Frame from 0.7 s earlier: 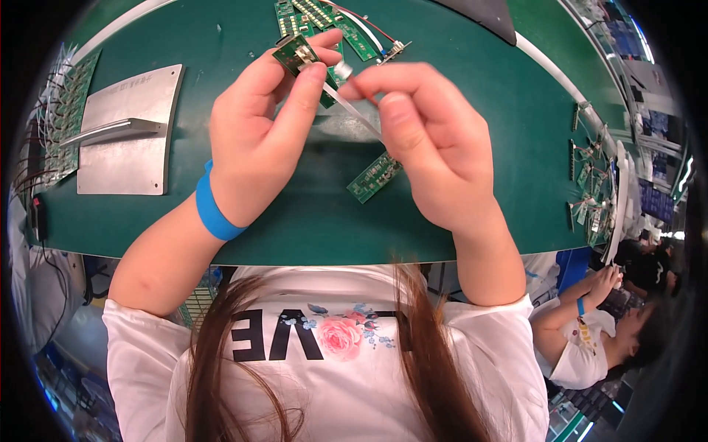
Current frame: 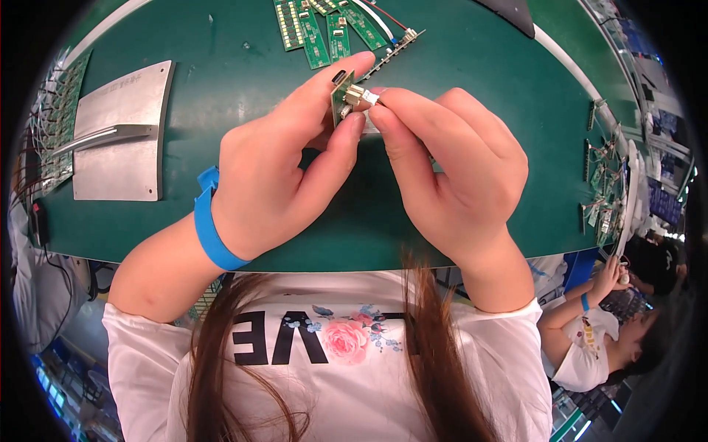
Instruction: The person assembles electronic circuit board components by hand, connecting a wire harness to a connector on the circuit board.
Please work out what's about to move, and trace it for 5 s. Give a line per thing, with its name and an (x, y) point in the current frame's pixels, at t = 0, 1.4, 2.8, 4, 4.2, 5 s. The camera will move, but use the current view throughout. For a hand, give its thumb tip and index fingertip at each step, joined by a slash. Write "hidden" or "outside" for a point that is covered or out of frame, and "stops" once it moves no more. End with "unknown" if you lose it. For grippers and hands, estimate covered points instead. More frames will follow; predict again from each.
green circuit board with white connector: (344, 99) (347, 108) (542, 70) (542, 70) (542, 70) hidden
green circuit board with wire harness and ribbon cable: hidden (465, 112) (572, 121) (572, 121) (572, 121) hidden
green circuit board with white connector: (290, 23) (290, 23) (325, 38) (367, 125) (357, 129) (350, 107)
left hand: (337, 119)/(354, 51) (324, 135)/(351, 88) (279, 49)/(282, 37) (329, 174)/(333, 152) (334, 174)/(332, 152) (330, 151)/(330, 128)
right hand: (383, 113)/(385, 99) (385, 140)/(384, 118) (454, 75)/(471, 40) (371, 104)/(344, 126) (369, 104)/(342, 122) outside/(373, 5)

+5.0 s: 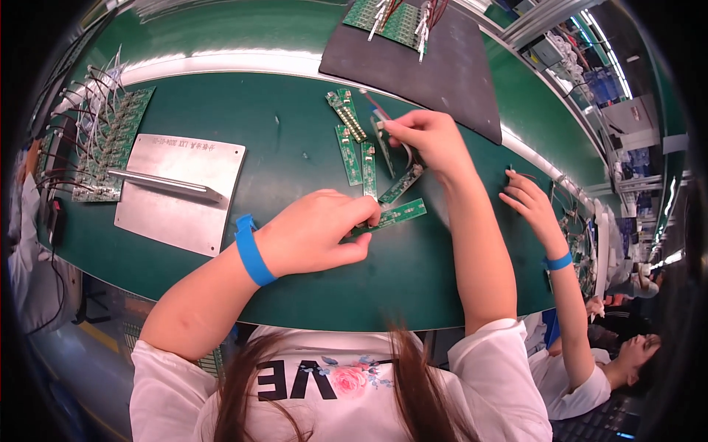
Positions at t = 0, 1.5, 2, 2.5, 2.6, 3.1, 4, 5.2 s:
green circuit board with white connector: (387, 218) (388, 209) (387, 224) (389, 227) (388, 227) (388, 229) (389, 227) (372, 192)
green circuit board with wire harness and ribbon cable: (402, 185) (421, 202) (419, 203) (419, 204) (418, 204) (417, 203) (414, 202) (407, 213)
green LED strip board: (383, 146) (393, 156) stops
left hand: (364, 242)/(366, 227) (369, 222)/(373, 206) (370, 233)/(379, 217) (371, 236)/(381, 219) (370, 236)/(380, 219) (370, 237)/(381, 219) (374, 233)/(386, 216) (368, 188)/(378, 168)
right hand: (388, 128)/(392, 133) (413, 240)/(418, 237) (406, 240)/(411, 239) (407, 242)/(412, 239) (407, 242)/(411, 239) (405, 242)/(409, 237) (405, 239)/(403, 235) (480, 218)/(440, 182)

